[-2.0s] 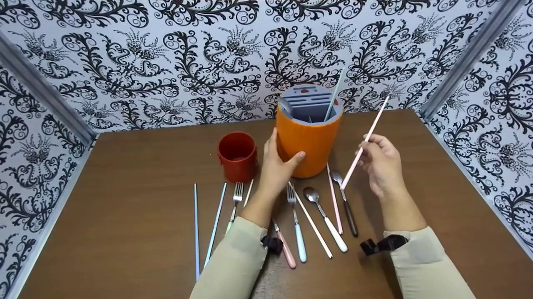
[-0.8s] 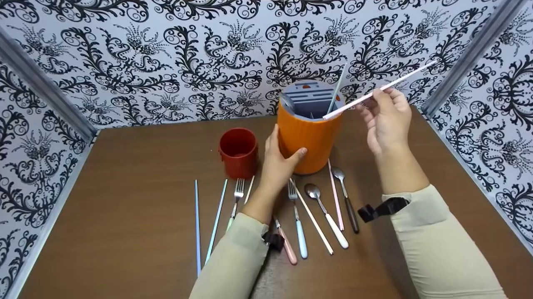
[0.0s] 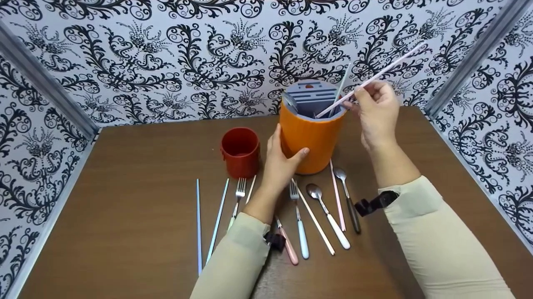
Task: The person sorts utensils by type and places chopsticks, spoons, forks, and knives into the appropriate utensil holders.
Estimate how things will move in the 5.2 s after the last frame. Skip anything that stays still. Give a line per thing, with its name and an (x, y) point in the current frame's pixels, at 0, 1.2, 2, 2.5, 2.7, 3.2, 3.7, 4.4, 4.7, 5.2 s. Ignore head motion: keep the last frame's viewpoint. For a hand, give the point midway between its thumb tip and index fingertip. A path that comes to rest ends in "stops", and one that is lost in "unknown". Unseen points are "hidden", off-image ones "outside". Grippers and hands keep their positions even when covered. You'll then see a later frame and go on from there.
pink chopstick: (370, 81) (344, 93) (348, 99) stops
right hand: (359, 88) (349, 93) (355, 103) (356, 116) (358, 126) (359, 146) (352, 153) (343, 166) (344, 176) (345, 187)

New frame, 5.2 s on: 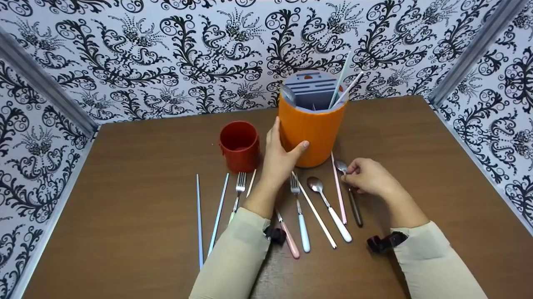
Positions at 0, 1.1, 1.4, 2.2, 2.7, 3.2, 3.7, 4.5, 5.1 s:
spoon with dark brown handle: (351, 193) (351, 193) (350, 193) (353, 192) (355, 188) (355, 184) (354, 176) (353, 165) (353, 145)
right hand: (347, 179) (347, 184) (347, 184) (349, 182) (353, 179) (352, 174) (353, 167) (354, 157) (358, 137)

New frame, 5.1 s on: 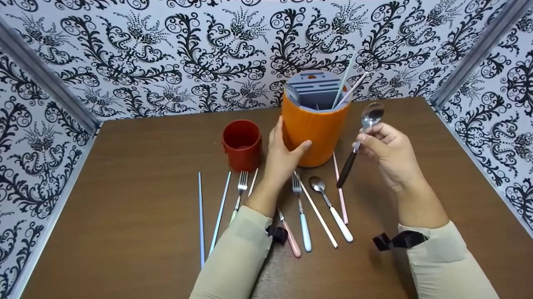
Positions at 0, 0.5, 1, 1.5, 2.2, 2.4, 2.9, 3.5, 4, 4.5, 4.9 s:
spoon with dark brown handle: (357, 145) (354, 116) (358, 88) (348, 78) (326, 89) (324, 85) (318, 86) (306, 95) (303, 99) stops
right hand: (361, 137) (363, 109) (368, 82) (358, 76) (327, 90) (325, 91) (317, 96) (314, 99) (314, 100) (319, 102) (327, 103)

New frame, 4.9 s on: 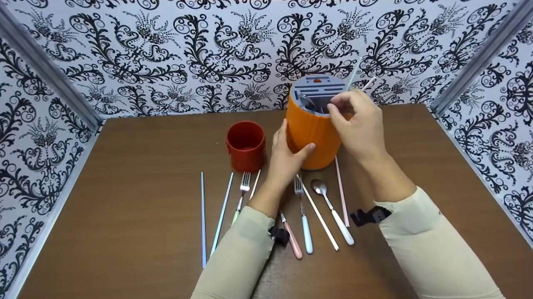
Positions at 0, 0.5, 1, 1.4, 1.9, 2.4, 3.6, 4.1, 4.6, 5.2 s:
pink chopstick: (341, 191) (341, 191) (341, 191) (341, 191) (341, 191) (342, 191) (346, 189) (347, 187) (348, 185) (351, 177)
right hand: (332, 107) (339, 128) (343, 147) (344, 155) (340, 168) (340, 176) (346, 183) (346, 182) (347, 179) (352, 173)

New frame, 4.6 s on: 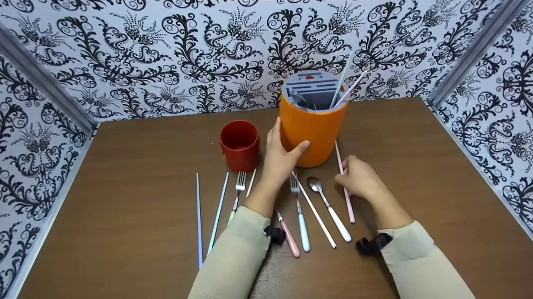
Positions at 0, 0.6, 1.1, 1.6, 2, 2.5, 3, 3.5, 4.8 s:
pink chopstick: (344, 181) (346, 173) (349, 160) (362, 141) (383, 109) (415, 70) (397, 67) (374, 68) (351, 87)
right hand: (343, 175) (347, 169) (351, 158) (361, 142) (380, 115) (401, 78) (382, 77) (359, 84) (354, 106)

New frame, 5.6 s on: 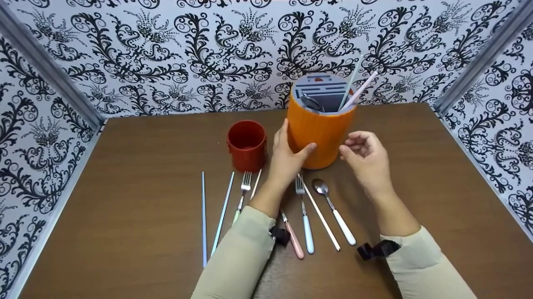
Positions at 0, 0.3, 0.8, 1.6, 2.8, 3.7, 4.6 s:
spoon with white handle: (335, 210) (335, 210) (335, 210) (335, 210) (335, 211) (338, 208) (341, 196)
right hand: (345, 144) (338, 155) (336, 176) (329, 203) (330, 206) (335, 202) (339, 190)

